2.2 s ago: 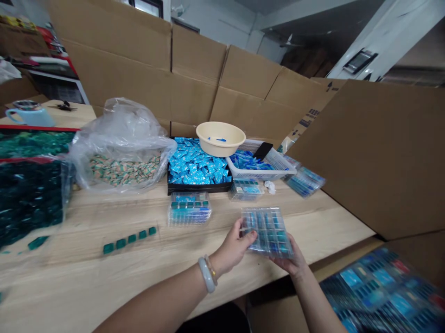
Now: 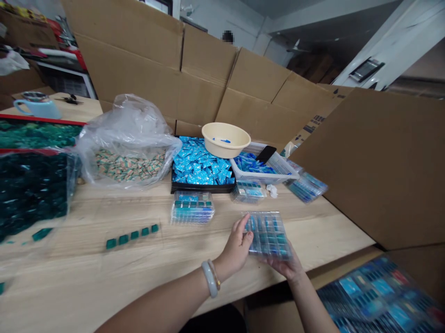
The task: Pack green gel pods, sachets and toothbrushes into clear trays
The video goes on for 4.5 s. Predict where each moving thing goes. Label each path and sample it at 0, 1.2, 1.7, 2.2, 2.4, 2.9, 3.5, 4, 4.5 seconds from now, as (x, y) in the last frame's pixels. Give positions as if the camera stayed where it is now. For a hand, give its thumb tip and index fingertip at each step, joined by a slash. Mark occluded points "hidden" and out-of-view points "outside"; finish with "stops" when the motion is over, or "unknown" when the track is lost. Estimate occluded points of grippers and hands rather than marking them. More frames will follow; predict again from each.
stack of filled clear trays: (267, 235) (251, 235) (247, 234) (249, 230) stops
clear insert with five green pods: (133, 237) (133, 237) (133, 237) (133, 237) (133, 237) (133, 237) (136, 261) (185, 213) (194, 209)
right hand: (277, 236)/(268, 235) (268, 232)/(261, 231) (258, 228)/(253, 226) (265, 221)/(267, 219) (247, 212)/(251, 201) (202, 219)/(203, 208) (154, 278)/(145, 261) (200, 209)/(199, 210) (209, 201)/(212, 203)

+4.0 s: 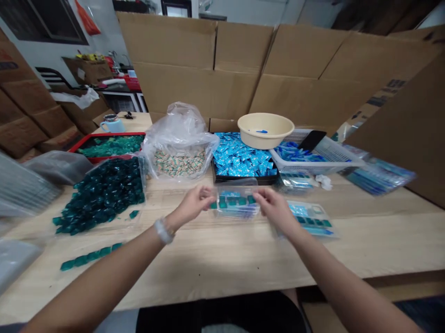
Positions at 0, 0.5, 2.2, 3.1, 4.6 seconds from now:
clear insert with five green pods: (233, 202) (239, 197) (219, 247) (219, 247) (238, 206)
clear tray with sachet and toothbrush: (236, 206) (236, 206) (247, 194) (276, 259) (274, 232)
left hand: (214, 201)/(212, 196) (227, 187)/(224, 189) (230, 190)/(228, 182) (222, 234)/(222, 219) (223, 200)/(226, 199)
right hand: (251, 197)/(249, 198) (255, 191)/(259, 193) unknown

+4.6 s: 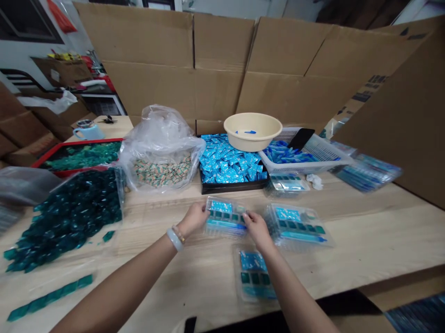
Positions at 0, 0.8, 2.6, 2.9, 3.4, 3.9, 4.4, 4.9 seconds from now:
clear insert with five green pods: (227, 216) (249, 300) (241, 268) stops
clear insert with five green pods: (51, 297) (51, 297) (51, 297) (51, 297) (118, 291) (224, 216) (228, 214) (226, 201)
clear tray with sachet and toothbrush: (227, 216) (249, 297) (241, 267) stops
clear tray with sachet and toothbrush: hidden (225, 217) (225, 217) (225, 217) (225, 217) (224, 216) (228, 211) (226, 200)
left hand: (210, 213)/(213, 211) (228, 276)/(229, 264) (172, 270)/(176, 255) outside outside/(85, 314) (212, 211)/(212, 211) (212, 206)/(213, 199) (211, 193)/(213, 190)
right hand: (245, 214)/(243, 213) (274, 266)/(271, 256) (258, 262)/(261, 257) (163, 315)/(160, 286) (138, 302)/(134, 297) (242, 210)/(240, 216) (248, 207)/(249, 205) (244, 193)/(245, 189)

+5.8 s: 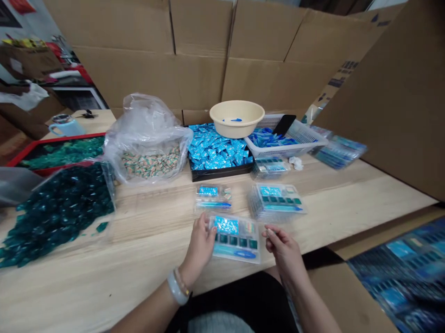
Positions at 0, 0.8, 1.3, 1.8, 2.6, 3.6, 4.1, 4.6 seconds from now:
small beige and green packet: (227, 194) hidden hidden (224, 174) (222, 184) stops
left hand: (213, 227)/(207, 214) (229, 197)/(227, 196) (225, 193)/(227, 194) (223, 180)/(227, 181) (221, 187)/(222, 187) (220, 183)/(222, 185) (218, 182)/(220, 184) (217, 181)/(219, 182)
right hand: (268, 230)/(267, 227) (239, 182)/(237, 182) (238, 187)/(234, 189) (231, 177)/(227, 179) (229, 185)/(226, 187) (227, 188)/(227, 189) stops

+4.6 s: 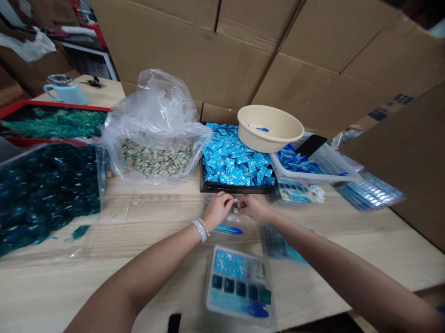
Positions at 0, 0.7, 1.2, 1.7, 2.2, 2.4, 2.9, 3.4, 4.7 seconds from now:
small beige and green packet: (236, 202) (240, 201) (240, 199) (237, 208) (236, 209) (237, 211) (236, 209) hidden hidden
left hand: (233, 201)/(235, 202) (241, 200)/(242, 203) (240, 202)/(240, 201) (231, 217)/(232, 214) (232, 218)/(235, 215) (232, 217)/(235, 216) (232, 217)/(234, 215) (152, 245)/(158, 233) (9, 245)/(2, 246)
right hand: (241, 211)/(241, 210) (242, 202)/(243, 200) (241, 201)/(243, 198) (241, 209)/(237, 210) (242, 209)/(238, 211) (244, 206)/(240, 209) (242, 209)/(239, 213) (199, 175)/(202, 179) (45, 238)/(48, 238)

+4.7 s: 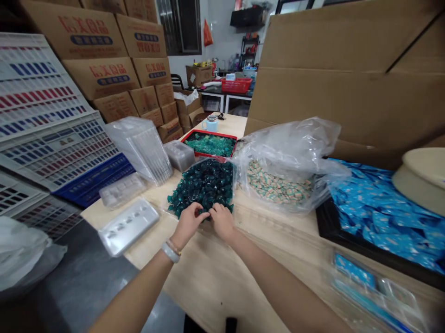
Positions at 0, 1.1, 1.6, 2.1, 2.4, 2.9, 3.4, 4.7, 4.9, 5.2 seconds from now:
green gel pod: hidden (255, 229) (255, 212) (254, 210) (254, 210) (254, 210) hidden hidden hidden hidden
green gel pod: hidden (248, 216) (244, 211) (257, 225) (270, 218) (256, 230) hidden hidden hidden hidden
handful of green gel pods: hidden hidden hidden hidden hidden hidden (217, 207) (225, 215) (217, 213) (215, 215)
left hand: (208, 213)/(203, 211) (256, 224)/(250, 219) (248, 212)/(246, 216) (257, 219)/(258, 228) (256, 220)/(260, 220) (239, 227)/(244, 224) (220, 208)/(221, 206) (227, 219)/(231, 215) (220, 216)/(221, 213) (217, 216)/(219, 212)
right hand: (212, 215)/(209, 215) (256, 228)/(256, 230) (257, 214)/(255, 213) (257, 229)/(253, 225) (269, 221)/(265, 219) (256, 231)/(255, 225) (233, 211)/(228, 208) (232, 210)/(234, 213) (227, 198)/(229, 204) (220, 212)/(220, 214)

